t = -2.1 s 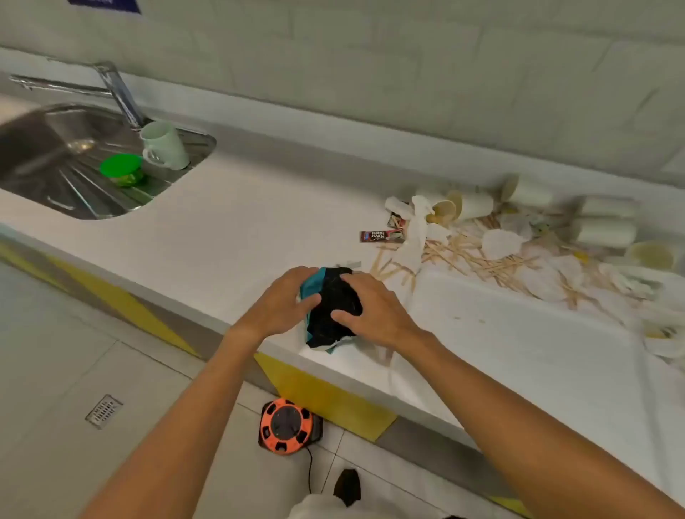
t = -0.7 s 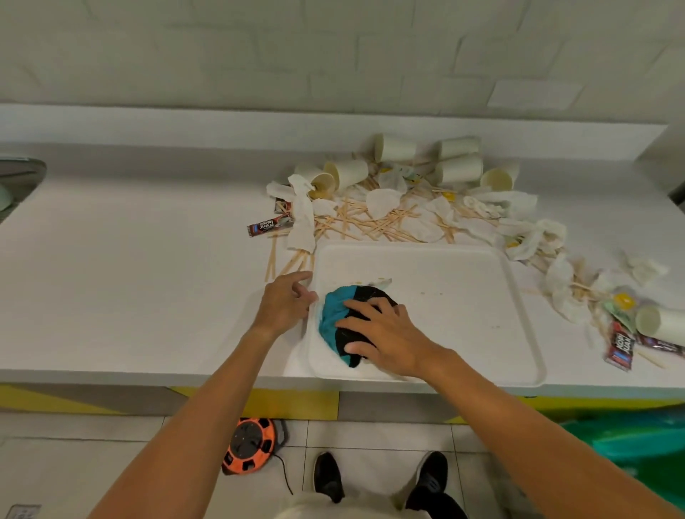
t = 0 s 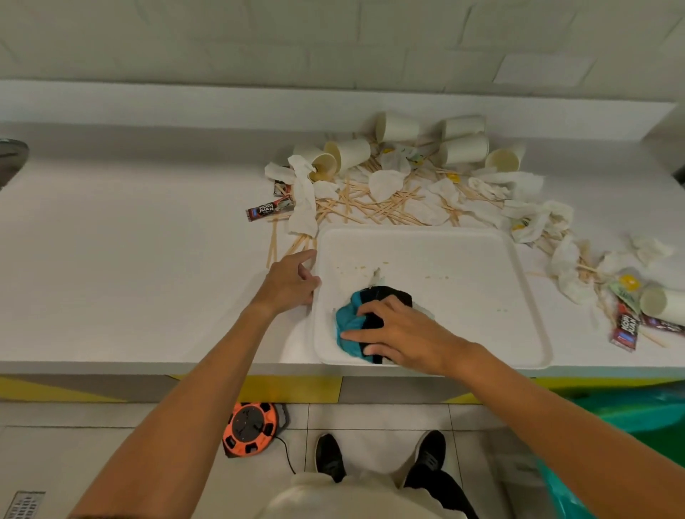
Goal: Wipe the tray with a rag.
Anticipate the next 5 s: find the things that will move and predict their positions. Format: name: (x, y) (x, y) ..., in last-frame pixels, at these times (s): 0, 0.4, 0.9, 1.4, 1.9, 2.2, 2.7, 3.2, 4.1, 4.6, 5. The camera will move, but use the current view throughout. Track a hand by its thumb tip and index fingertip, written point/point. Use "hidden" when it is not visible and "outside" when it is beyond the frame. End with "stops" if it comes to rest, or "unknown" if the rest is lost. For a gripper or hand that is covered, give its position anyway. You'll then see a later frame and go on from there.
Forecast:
black and teal rag: (370, 321) (367, 296) (352, 250) (407, 254) (369, 244) (432, 251) (366, 273) (365, 300) (396, 321) (473, 330) (472, 327)
left hand: (318, 280)/(318, 249) (319, 280)/(315, 248) (321, 280)/(317, 236) (319, 281)/(319, 237) (319, 278)/(319, 239) (320, 277)/(319, 237) (322, 280)/(320, 241) (323, 275)/(317, 251) (395, 335)/(393, 305) (470, 329)/(475, 308) (477, 332)/(486, 313)
right hand: (366, 342)/(344, 328) (354, 302)/(344, 290) (333, 250)/(335, 243) (392, 249)/(400, 244) (359, 243)/(358, 239) (422, 244)/(426, 238) (357, 279)/(350, 269) (363, 307)/(356, 293) (537, 305)/(531, 286) stops

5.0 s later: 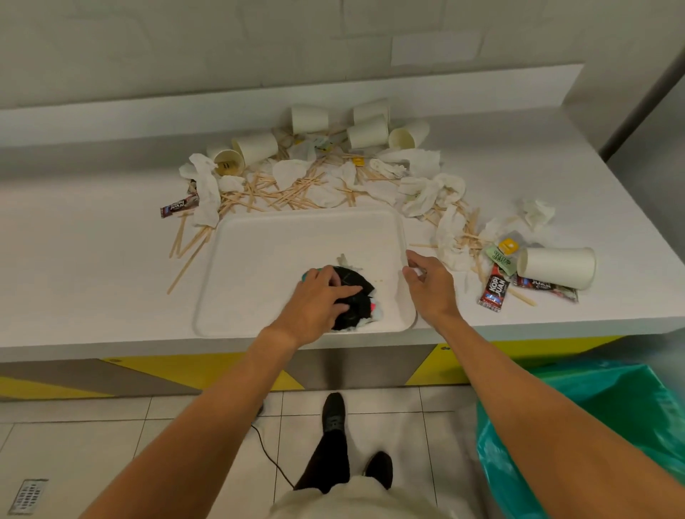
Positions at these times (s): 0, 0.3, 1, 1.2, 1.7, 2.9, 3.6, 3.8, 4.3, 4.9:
black and teal rag: (342, 297) (369, 299) (355, 268) (355, 278) (349, 260) (293, 244) (364, 236) (371, 239) (343, 281) (270, 238)
left hand: (345, 301)/(358, 283) (377, 302)/(388, 292) (365, 261)/(371, 251) (366, 276)/(376, 261) (359, 247)/(364, 234) (294, 234)/(303, 221) (365, 232)/(382, 214) (374, 245)/(396, 226) (345, 288)/(364, 266) (280, 237)/(285, 217)
right hand: (408, 269)/(408, 254) (408, 268)/(407, 251) (408, 265)/(406, 247) (410, 251)/(406, 242) (407, 243)/(408, 233) (407, 235)/(406, 226) (406, 235)/(403, 232) (407, 235)/(402, 232) (405, 234)/(400, 232) (408, 234)/(406, 241)

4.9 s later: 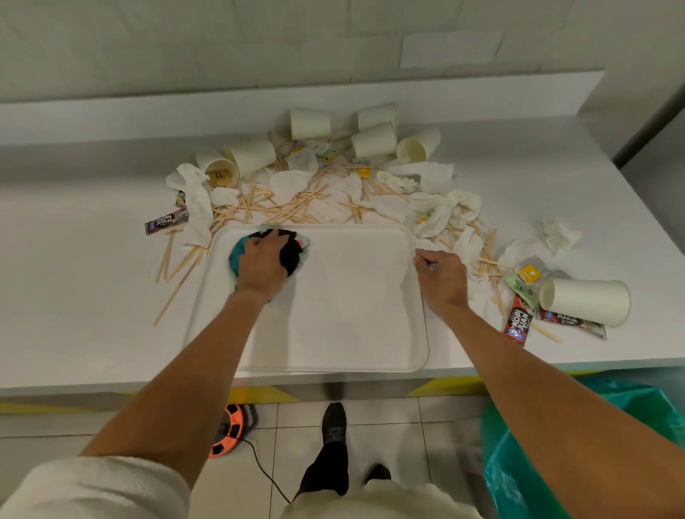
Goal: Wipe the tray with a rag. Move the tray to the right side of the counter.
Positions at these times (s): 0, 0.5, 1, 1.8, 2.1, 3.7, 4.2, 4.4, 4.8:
black and teal rag: (268, 255) (328, 291) (208, 284) (120, 319) (111, 314) (111, 314) hidden hidden hidden
white tray: (310, 295) (310, 295) (310, 295) (310, 295) (302, 296) (451, 262) (554, 174) (561, 166) (564, 171)
left hand: (280, 259)/(284, 236) (317, 296)/(314, 276) (181, 286)/(170, 281) (109, 291)/(104, 289) (199, 255)/(206, 245) (357, 235)/(361, 234) (471, 174)/(469, 172) unknown
right hand: (422, 260)/(418, 266) (423, 259)/(419, 254) (270, 297)/(270, 264) (149, 352)/(158, 318) (170, 343)/(177, 314) (569, 312)/(564, 309) (678, 188)/(670, 184) outside/(682, 160) (665, 183)/(655, 186)

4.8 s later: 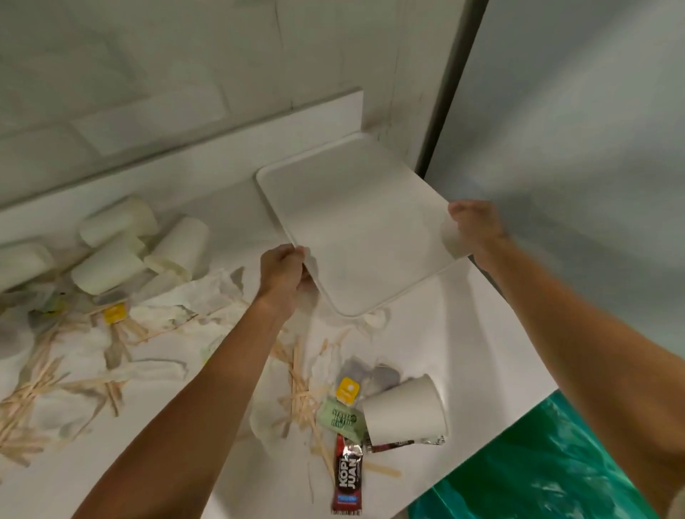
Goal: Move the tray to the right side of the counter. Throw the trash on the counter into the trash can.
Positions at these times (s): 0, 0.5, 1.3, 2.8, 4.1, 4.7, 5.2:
small crumpled white tissue: (372, 319) (372, 319) (369, 325) (533, 412) (438, 458) stops
white paper cup: (405, 412) (405, 412) (405, 412) (405, 412) hidden (423, 418) outside
left hand: (303, 255)/(312, 259) (293, 248)/(294, 251) (342, 340)/(342, 328) outside (456, 456)/(461, 394) (415, 443)/(421, 383) outside/(620, 505)
right hand: (451, 211)/(443, 215) (447, 224)/(437, 232) (381, 343)/(373, 337) outside (504, 463)/(513, 416) (413, 440)/(427, 363) outside

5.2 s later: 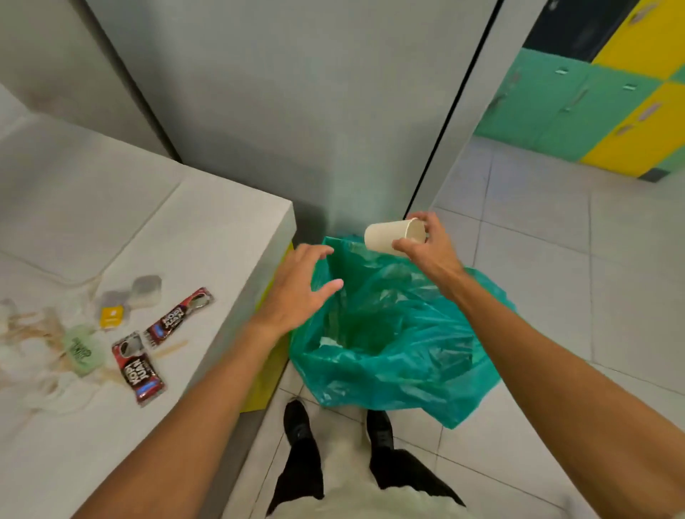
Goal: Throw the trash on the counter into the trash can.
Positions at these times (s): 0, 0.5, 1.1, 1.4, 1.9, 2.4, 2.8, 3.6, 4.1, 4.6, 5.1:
white paper cup: (394, 237) (425, 316) (428, 341) (417, 345) stops
tea bag with yellow tag: (111, 314) (111, 314) (111, 314) (111, 314) (111, 314) (111, 314) (111, 307) (171, 228) (402, 301) hidden hidden
grey tea bag: (146, 290) (146, 290) (146, 290) (146, 290) (146, 290) (146, 290) (167, 287) (290, 219) (426, 275) (390, 321) (390, 321)
wooden stir stick: hidden hidden hidden hidden hidden hidden hidden (178, 246) (395, 332) (381, 345) (381, 345)
left hand: (342, 281)/(332, 251) (406, 376)/(409, 358) (388, 380)/(396, 367) (379, 363)/(382, 343) (185, 307)/(191, 291) (95, 330)/(86, 306) (114, 307)/(113, 298) (177, 226)/(165, 214) (398, 302)/(399, 292) (369, 315)/(369, 304) (222, 294)/(227, 284)
right hand: (394, 246)/(408, 222) (418, 332)/(424, 306) (418, 352)/(429, 330) (391, 319)/(399, 296) (243, 270)/(238, 245) (139, 296)/(143, 276) (153, 296)/(154, 291) (295, 227)/(301, 222) (446, 276)/(451, 272) (430, 290)/(432, 287) (274, 269)/(270, 265)

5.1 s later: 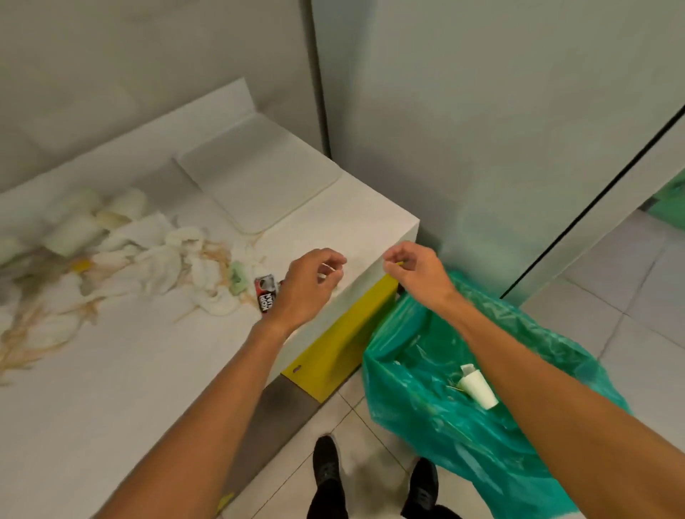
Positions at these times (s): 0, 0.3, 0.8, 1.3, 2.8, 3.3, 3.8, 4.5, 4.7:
narrow red and black coffee sachet: (302, 279) (303, 278) (301, 264) (305, 258) hidden hidden hidden hidden hidden
wide red and black coffee sachet: (265, 295) (265, 295) (265, 295) (265, 295) (265, 295) (269, 299) (272, 304) (266, 265) (286, 263)
green tea packet: (237, 278) (234, 278) (229, 278) (225, 265) hidden hidden hidden hidden hidden
flat wrinkled white tissue: (217, 303) (217, 303) (217, 303) (217, 303) (217, 303) (217, 303) (217, 303) (179, 274) (180, 252)
left hand: (340, 270)/(346, 264) (245, 274)/(251, 261) (232, 289)/(241, 267) (213, 265)/(221, 261) (444, 330)/(443, 323) (310, 294)/(315, 280) (212, 297)/(209, 276) (176, 272)/(176, 265) (178, 249)/(172, 228)
right hand: (385, 266)/(383, 262) (313, 278)/(307, 265) (299, 269)/(297, 267) (299, 257)/(299, 254) (518, 336)/(520, 328) (360, 284)/(356, 275) (252, 305)/(262, 278) (264, 258)/(258, 253) (281, 250)/(285, 245)

